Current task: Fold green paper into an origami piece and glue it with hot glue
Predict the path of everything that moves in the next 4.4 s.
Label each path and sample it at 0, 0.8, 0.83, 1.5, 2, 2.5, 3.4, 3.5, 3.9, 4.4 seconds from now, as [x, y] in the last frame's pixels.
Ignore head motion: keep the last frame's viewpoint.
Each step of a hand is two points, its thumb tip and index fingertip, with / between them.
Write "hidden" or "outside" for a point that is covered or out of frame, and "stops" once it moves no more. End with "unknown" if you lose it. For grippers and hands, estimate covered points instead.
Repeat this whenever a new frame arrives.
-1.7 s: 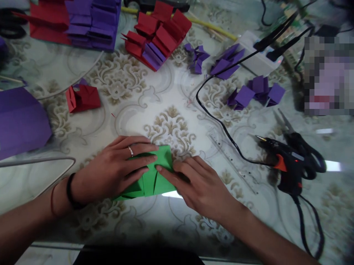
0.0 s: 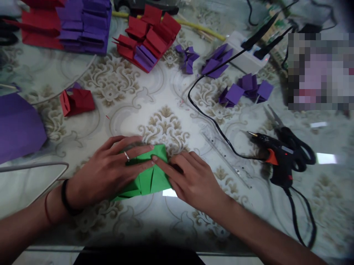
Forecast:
folded green origami paper: [145, 175] [146, 174] [146, 175] [141, 204] [142, 216] [146, 211] [148, 204] [145, 203] [142, 186] [141, 182]
left hand: [138, 169]/[155, 165] [139, 166]/[157, 151] [139, 165]/[157, 149] [148, 182]/[150, 163] [154, 201]/[137, 199] [154, 204]/[131, 203] [157, 207]/[150, 201] [156, 206]/[150, 199] [150, 183]/[143, 181] [149, 180]/[145, 173]
right hand: [169, 170]/[154, 158] [182, 152]/[168, 137] [182, 151]/[169, 136] [159, 174]/[163, 178] [154, 193]/[169, 199] [152, 193]/[155, 194] [204, 169]/[196, 176] [225, 151]/[211, 160] [217, 154]/[199, 151] [224, 154]/[203, 168]

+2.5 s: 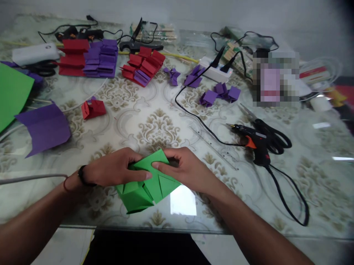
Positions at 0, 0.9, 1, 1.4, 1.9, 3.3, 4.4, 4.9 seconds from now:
folded green origami paper: [147, 182] [149, 175] [146, 175] [144, 162] [143, 158] [151, 175] [149, 167] [157, 177]
left hand: [153, 175]/[135, 179] [154, 173]/[150, 176] [154, 173]/[150, 176] [149, 156]/[144, 161] [147, 152]/[145, 154] [151, 155]/[149, 162] [139, 153]/[157, 141] [153, 170]/[165, 162]
right hand: [151, 164]/[154, 170] [183, 138]/[182, 150] [196, 126]/[192, 138] [190, 127]/[183, 132] [193, 125]/[187, 144] [160, 153]/[170, 162] [263, 139]/[262, 144] [258, 146]/[265, 149]

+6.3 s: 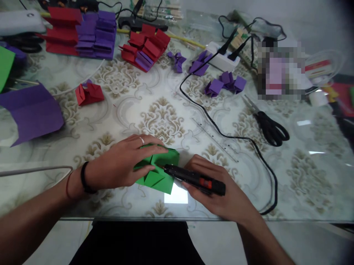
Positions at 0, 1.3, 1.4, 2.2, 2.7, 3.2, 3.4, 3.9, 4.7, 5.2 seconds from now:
black hot glue gun with orange trigger: [198, 180] [190, 179] [191, 180] [204, 180] [211, 179] [214, 176] [215, 176] [212, 176] [240, 167] [253, 153]
left hand: [153, 163]/[169, 154] [148, 163]/[167, 153] [148, 164]/[167, 152] [148, 164]/[168, 154] [151, 166]/[164, 160] [150, 165]/[170, 154] [149, 165]/[172, 151] [149, 166]/[172, 149] [148, 165]/[169, 147] [149, 164]/[166, 158]
right hand: [183, 181]/[196, 188] [179, 180]/[186, 185] [180, 181]/[187, 185] [189, 182]/[202, 189] [195, 177]/[207, 187] [199, 175]/[208, 184] [199, 175]/[207, 182] [198, 174]/[202, 178] [213, 168]/[212, 168] unknown

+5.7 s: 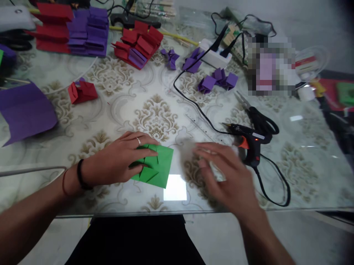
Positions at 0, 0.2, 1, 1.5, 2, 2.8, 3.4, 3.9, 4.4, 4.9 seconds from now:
folded green origami paper: [151, 165] [150, 166] [149, 164] [148, 163] [146, 166] [140, 174] [142, 181] [141, 172] [144, 168] [146, 167]
left hand: [145, 161]/[158, 157] [146, 161]/[158, 158] [142, 163]/[152, 164] [136, 161]/[148, 164] [145, 159]/[157, 143] [147, 157]/[132, 164] [151, 170]/[137, 171] [152, 168]/[136, 169] [151, 163]/[132, 167] [150, 151]/[131, 166]
right hand: [206, 161]/[196, 152] [172, 171]/[160, 160] [167, 173]/[156, 163] [170, 174]/[156, 163] [171, 150]/[169, 145] [149, 152]/[164, 157] [149, 153]/[160, 161] [149, 153]/[157, 161] [150, 155]/[154, 159] [150, 164]/[163, 166]

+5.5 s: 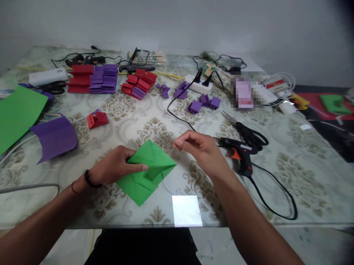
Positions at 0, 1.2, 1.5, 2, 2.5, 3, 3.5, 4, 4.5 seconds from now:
folded green origami paper: [145, 172] [143, 180] [145, 173] [148, 168] stops
black hot glue gun with orange trigger: [241, 149] [240, 150] [267, 150] [194, 183] [176, 182] [174, 182] [177, 185] [183, 188] [187, 195]
left hand: [149, 169]/[145, 172] [157, 176]/[157, 158] [146, 190]/[152, 190] [138, 184]/[147, 186] [139, 182]/[145, 189] [139, 181]/[145, 189] [138, 182]/[146, 188] [139, 181]/[146, 188] [139, 184]/[146, 189]
right hand: [174, 141]/[175, 148] [237, 159]/[249, 163] [251, 161]/[252, 159] [179, 186]/[183, 191] [169, 185]/[175, 189] [167, 185]/[175, 187] [171, 187]/[175, 190] [177, 189]/[184, 194] [179, 196]/[187, 199]

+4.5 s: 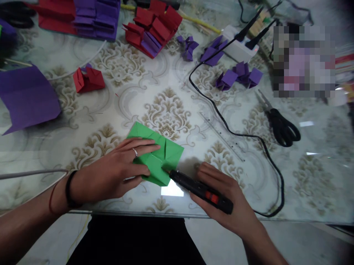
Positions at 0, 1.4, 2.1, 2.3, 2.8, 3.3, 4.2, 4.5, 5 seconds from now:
folded green origami paper: [153, 154] [152, 159] [152, 156] [154, 153] [155, 151] [154, 152] [148, 151] [149, 152] [142, 169]
black hot glue gun with orange trigger: [203, 192] [205, 205] [238, 178] [267, 152] [261, 142] stops
left hand: [142, 172]/[150, 177] [139, 179]/[151, 184] [144, 179]/[150, 177] [150, 176]/[159, 165] [153, 164]/[164, 153] [151, 165]/[160, 160] [138, 197]/[156, 168] [142, 186]/[161, 165] [149, 159]/[157, 133]
right hand: [189, 188]/[199, 193] [194, 198]/[193, 203] [211, 182]/[211, 180] [251, 156]/[243, 159] [233, 169]/[231, 155] [174, 183]/[162, 172] [163, 193]/[153, 174] [168, 190]/[157, 172] [166, 172]/[173, 159]

